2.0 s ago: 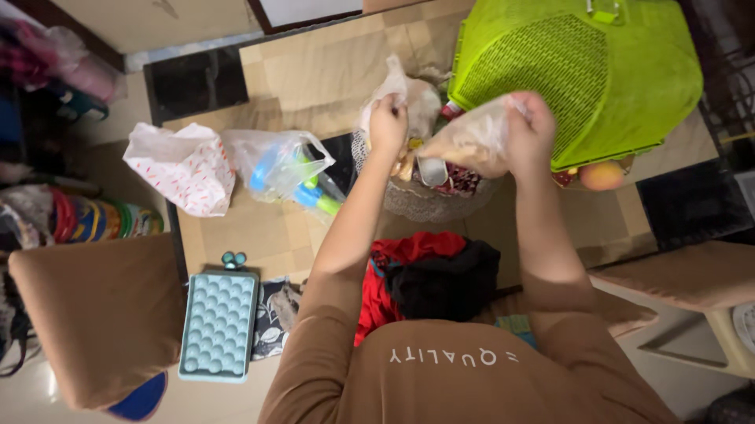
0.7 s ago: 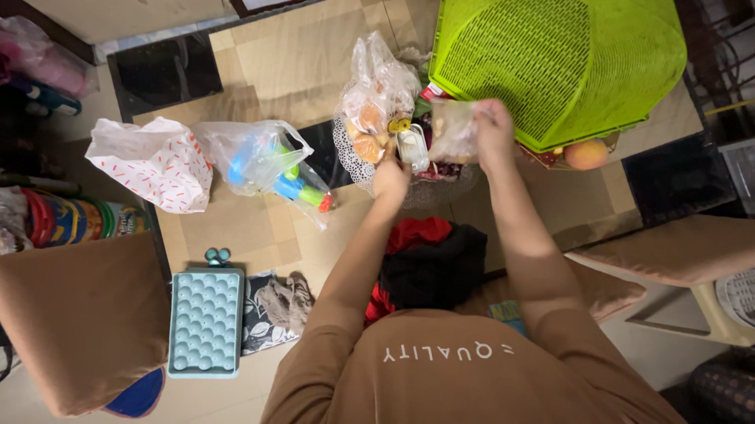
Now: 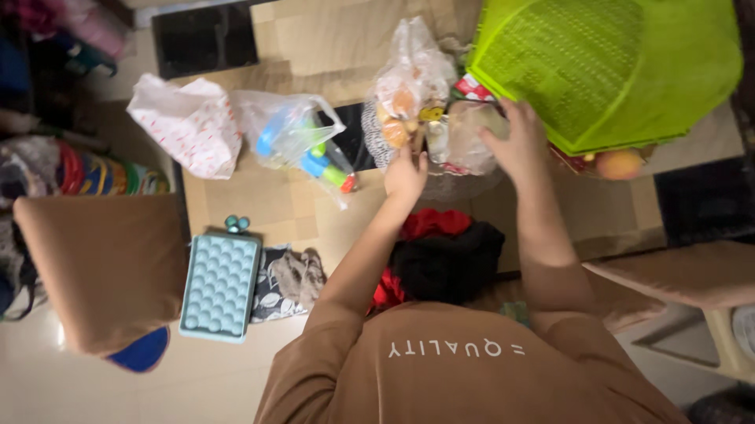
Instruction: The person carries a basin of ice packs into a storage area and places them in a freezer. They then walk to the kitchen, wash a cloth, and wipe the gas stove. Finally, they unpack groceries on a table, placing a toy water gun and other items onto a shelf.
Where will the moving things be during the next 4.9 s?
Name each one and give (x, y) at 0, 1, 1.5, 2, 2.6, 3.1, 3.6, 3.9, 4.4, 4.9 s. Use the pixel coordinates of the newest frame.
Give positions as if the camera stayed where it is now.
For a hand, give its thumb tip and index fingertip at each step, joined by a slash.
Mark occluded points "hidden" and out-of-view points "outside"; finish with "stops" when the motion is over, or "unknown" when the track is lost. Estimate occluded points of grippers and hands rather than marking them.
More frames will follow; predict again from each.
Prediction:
blue, green and orange plastic toy: (303, 147) (308, 155) (309, 192) (304, 214) (331, 193) (353, 169) (320, 170) (285, 150) (270, 149) (275, 154)
clear plastic carrier bag: (287, 132) (299, 157) (303, 185) (306, 210) (339, 198) (338, 188) (313, 170) (287, 156) (266, 151) (267, 153)
left hand: (422, 156)/(410, 149) (240, 193)/(228, 188) (244, 208)/(244, 184) (279, 232)/(244, 198) (342, 233)/(298, 203) (329, 243)/(294, 216) (292, 212)/(278, 195) (279, 235)/(255, 210) (203, 143)/(176, 139) (280, 192)/(244, 182)
right hand: (479, 131)/(501, 102) (375, 141)/(373, 140) (363, 131)/(362, 104) (336, 176)/(337, 167) (352, 204)/(356, 178) (372, 158)/(370, 138) (329, 177)/(325, 150) (285, 148)/(279, 122) (291, 174)/(299, 149) (285, 166)/(285, 142)

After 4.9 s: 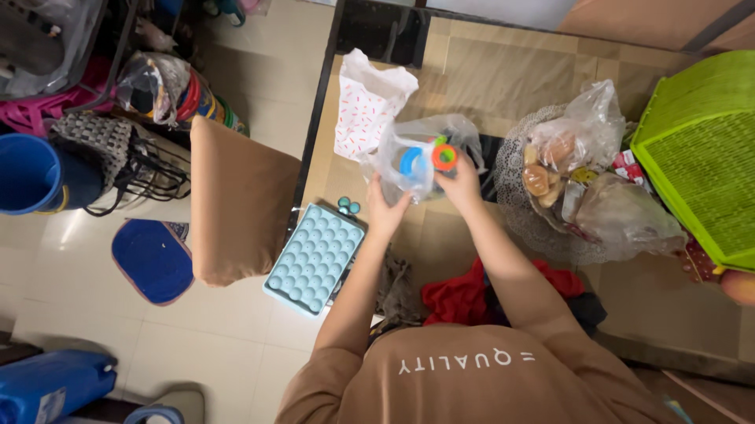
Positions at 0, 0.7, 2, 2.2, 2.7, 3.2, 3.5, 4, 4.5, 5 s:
blue, green and orange plastic toy: (427, 159) (513, 215) outside outside outside outside outside outside hidden hidden
clear plastic carrier bag: (420, 155) (477, 202) (628, 386) outside outside outside outside outside hidden hidden
left hand: (408, 194)/(377, 172) (448, 229)/(441, 198) (563, 401)/(585, 380) outside outside outside outside outside unknown
right hand: (430, 172)/(439, 151) (526, 234)/(545, 217) outside outside outside outside outside outside unknown

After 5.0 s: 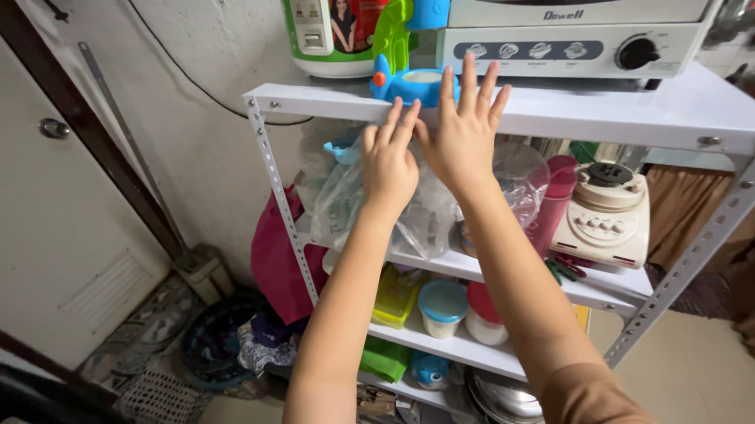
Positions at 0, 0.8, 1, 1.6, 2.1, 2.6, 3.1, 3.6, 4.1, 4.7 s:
clear plastic carrier bag: (407, 206) outside outside outside outside hidden hidden hidden outside outside
bundle of red and black clothes: hidden hidden hidden hidden hidden hidden hidden hidden outside (221, 405)
left hand: (404, 147)/(417, 103) outside outside outside unknown
right hand: (417, 119)/(449, 71) outside outside outside outside unknown

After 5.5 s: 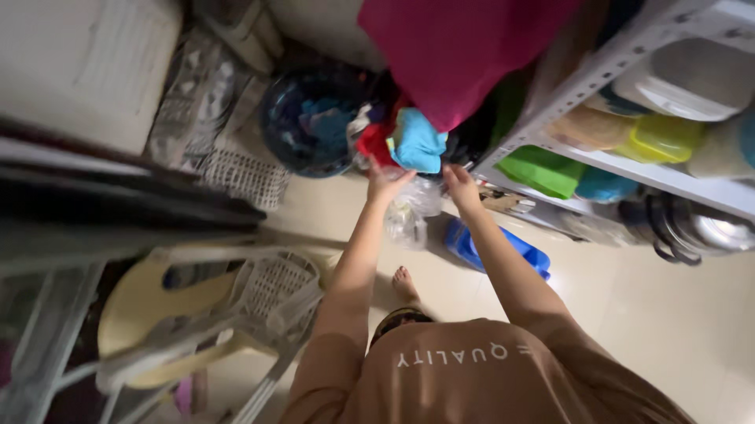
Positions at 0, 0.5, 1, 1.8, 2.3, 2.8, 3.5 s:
clear plastic carrier bag: (410, 212) (499, 221) (544, 245) (568, 1) outside outside outside
left hand: (414, 169)/(370, 151) (481, 192)/(474, 183) (513, 214)/(511, 198) (469, 58)/(472, 33) outside (518, 22)/outside (554, 66)/(579, 29)
right hand: (442, 165)/(440, 165) (495, 206)/(498, 186) (539, 257)/(542, 235) (525, 72)/(545, 44) outside outside (541, 117)/(562, 76)

